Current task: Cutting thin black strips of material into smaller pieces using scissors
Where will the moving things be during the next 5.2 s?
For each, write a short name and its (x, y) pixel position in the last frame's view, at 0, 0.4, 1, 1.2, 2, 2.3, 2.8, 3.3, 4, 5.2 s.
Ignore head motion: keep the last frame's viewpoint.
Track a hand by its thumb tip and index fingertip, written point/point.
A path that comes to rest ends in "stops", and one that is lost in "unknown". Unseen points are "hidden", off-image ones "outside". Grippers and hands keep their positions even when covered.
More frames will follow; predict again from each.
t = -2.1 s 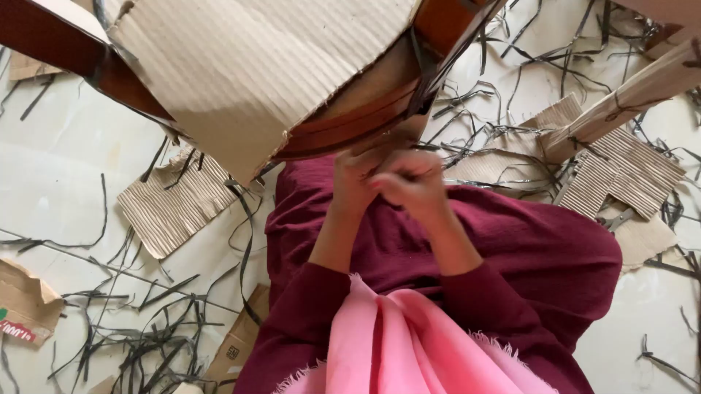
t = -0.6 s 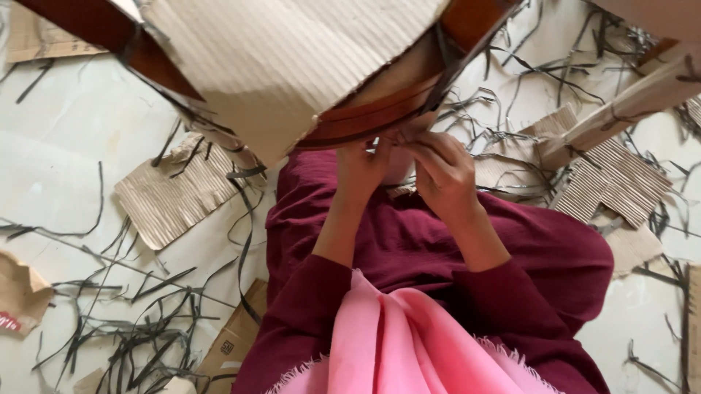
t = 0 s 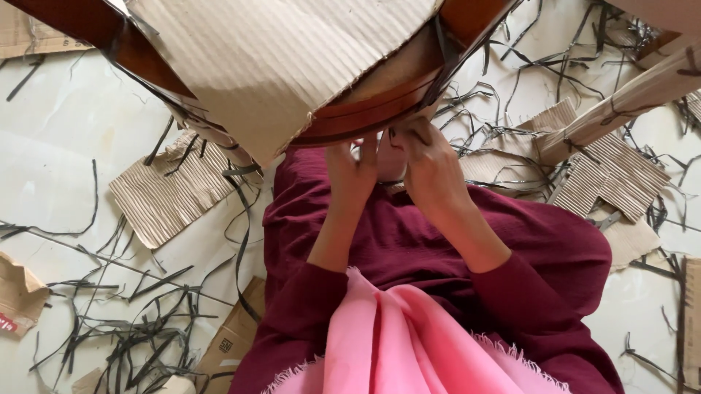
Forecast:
thin black plastic strip: (396, 131) (390, 133) (407, 136) (414, 131) (405, 132) (409, 129) (407, 130) (399, 137) (411, 123) (406, 128)
left hand: (372, 132)/(365, 127) (383, 140)/(389, 147) (369, 152)/(378, 150) (373, 134)/(377, 133) (377, 130)/(371, 126) (365, 117)/(361, 110) (400, 134)/(397, 132) (409, 139)/(410, 135) (405, 147)/(411, 133) (396, 143)/(382, 121)
right hand: (408, 142)/(396, 143) (403, 139)/(390, 141) (434, 141)/(438, 131) (451, 138)/(462, 133) (432, 152)/(402, 171) (429, 147)/(417, 151) (425, 140)/(407, 149) (438, 158)/(414, 169) (415, 145)/(402, 140) (420, 135)/(412, 137)

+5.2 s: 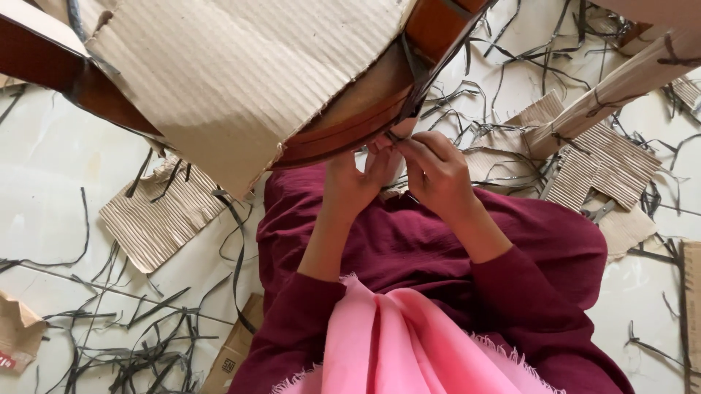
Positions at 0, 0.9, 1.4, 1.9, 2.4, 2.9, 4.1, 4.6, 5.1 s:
thin black plastic strip: hidden hidden hidden (453, 152) (414, 185) (429, 182) (418, 136) (385, 148) (358, 156)
left hand: (384, 152)/(367, 131) (378, 142)/(349, 122) (397, 201)/(394, 195) (426, 234)/(437, 227) (429, 180)/(435, 173) (395, 191)/(402, 183) (350, 169)/(333, 158) (341, 156)/(346, 152) (346, 163)/(352, 163)
right hand: (406, 144)/(398, 146) (424, 130)/(419, 135) (442, 187)/(439, 180) (453, 160)/(455, 155) (432, 188)/(424, 183) (469, 183)/(466, 176) (483, 118)/(484, 116) (424, 121)/(423, 118) (412, 120)/(410, 122)

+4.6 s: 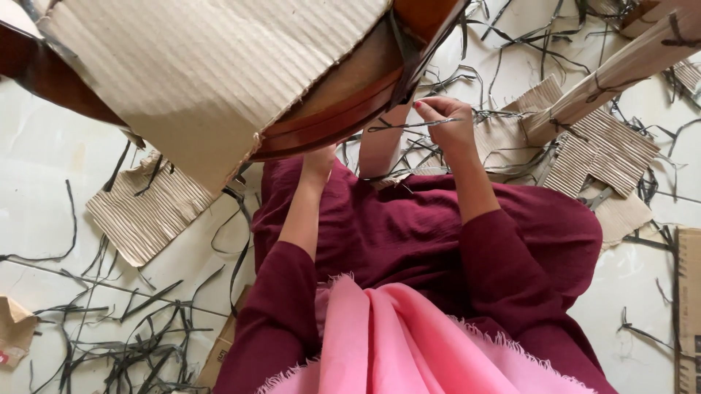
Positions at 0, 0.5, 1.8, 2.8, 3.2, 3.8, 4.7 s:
thin black plastic strip: (378, 134) (350, 143) (350, 154) (361, 171) (380, 167) (374, 149) (407, 151)
left hand: (333, 142)/(338, 138) (339, 149)/(345, 149) (337, 165)/(345, 168) (361, 179)/(358, 185) (374, 165)/(371, 159) (362, 131)/(363, 132) (394, 153)/(404, 146)
right hand: (417, 104)/(417, 101) (405, 103)/(403, 105) (405, 134)/(407, 128) (367, 153)/(356, 141) (379, 166)/(373, 151) (390, 162)/(387, 161) (417, 154)/(415, 150)

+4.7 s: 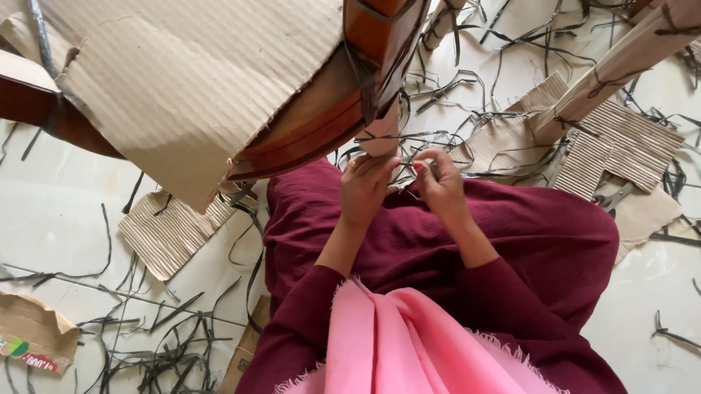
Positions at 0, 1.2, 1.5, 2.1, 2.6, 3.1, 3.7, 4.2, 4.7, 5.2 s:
thin black plastic strip: (405, 162) (381, 170) (380, 165) (385, 176) (380, 160) (384, 157) (390, 155) (376, 170) (395, 171) (386, 175)
left hand: (392, 165)/(401, 158) (385, 167)/(380, 165) (372, 164)/(361, 150) (382, 175)/(381, 185) (359, 161)/(364, 163) (377, 164)/(373, 159) (378, 162)/(371, 155) (384, 169)/(379, 165) (392, 167)/(390, 163) (389, 173)/(391, 162)
right hand: (417, 164)/(414, 160) (400, 170)/(391, 168) (392, 173)/(387, 171) (393, 179)/(389, 173) (406, 153)/(404, 153) (402, 146)/(401, 140) (399, 146)/(400, 140) (399, 148)/(400, 142) (404, 181)/(400, 175) (385, 186)/(384, 182)

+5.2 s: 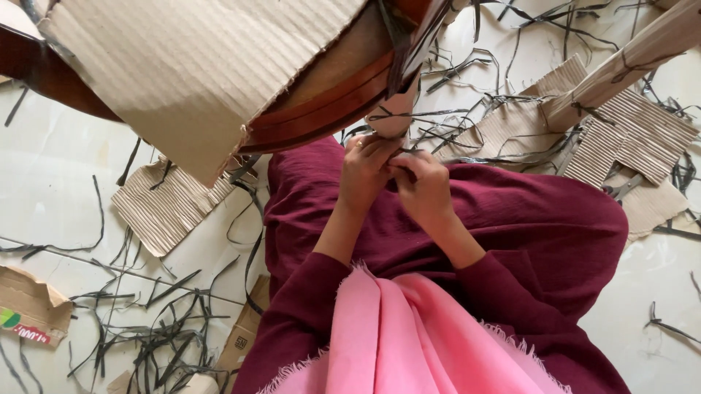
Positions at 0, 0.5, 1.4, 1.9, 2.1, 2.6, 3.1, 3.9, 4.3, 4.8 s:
thin black plastic strip: (394, 156) (395, 147) (388, 143) (385, 143) (388, 144) (385, 144) (413, 131) (401, 137) stops
thin black plastic strip: hidden hidden hidden hidden hidden hidden hidden (444, 144) (471, 128) (461, 144)
left hand: (398, 154)/(402, 143) (396, 152)/(400, 143) (391, 151)/(369, 123) (390, 151)/(368, 138) (386, 148)/(362, 133) (376, 136)/(359, 137) (385, 176)/(378, 169) (408, 208)/(409, 191) (428, 177)/(433, 162) (450, 192)/(454, 181)
right hand: (394, 168)/(393, 163) (410, 149)/(402, 148) (395, 153)/(399, 154) (397, 143)/(399, 146) (392, 149)/(389, 149) (403, 141)/(401, 145) (461, 143)/(456, 131) (438, 149)/(443, 146) (468, 132)/(469, 132) (467, 123)/(456, 127)

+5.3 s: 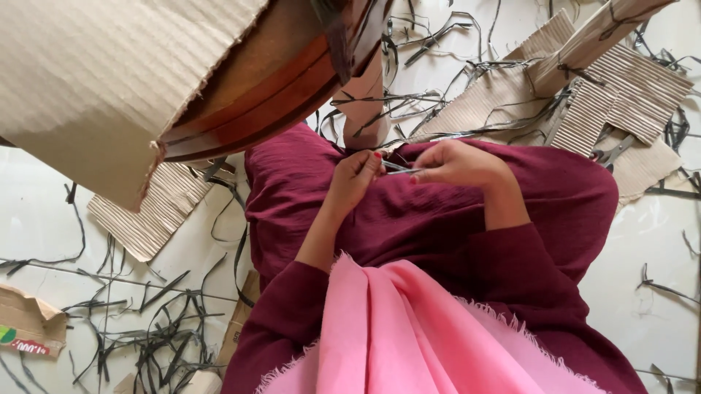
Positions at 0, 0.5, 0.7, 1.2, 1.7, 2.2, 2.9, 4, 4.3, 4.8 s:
thin black plastic strip: (399, 169) (409, 184) (413, 189) (388, 163) (400, 146) (407, 125) (407, 110) (373, 153) (371, 157) (358, 158)
left hand: (381, 152)/(385, 170) (392, 172)/(393, 187) (387, 175)/(389, 185) (352, 153)/(354, 170) (336, 148)/(335, 142) (318, 130)/(318, 122) (342, 124)/(340, 114) (346, 176)/(348, 179) (351, 161)/(357, 162) (352, 169)/(357, 170)
right hand: (415, 180)/(414, 181) (458, 194)/(469, 184) (442, 205)/(467, 193) (422, 170)/(420, 167) (463, 129)/(458, 132) (463, 81)/(458, 91) (417, 68)/(416, 74) (397, 132)/(396, 128) (389, 156)/(386, 154) (362, 170)/(360, 164)

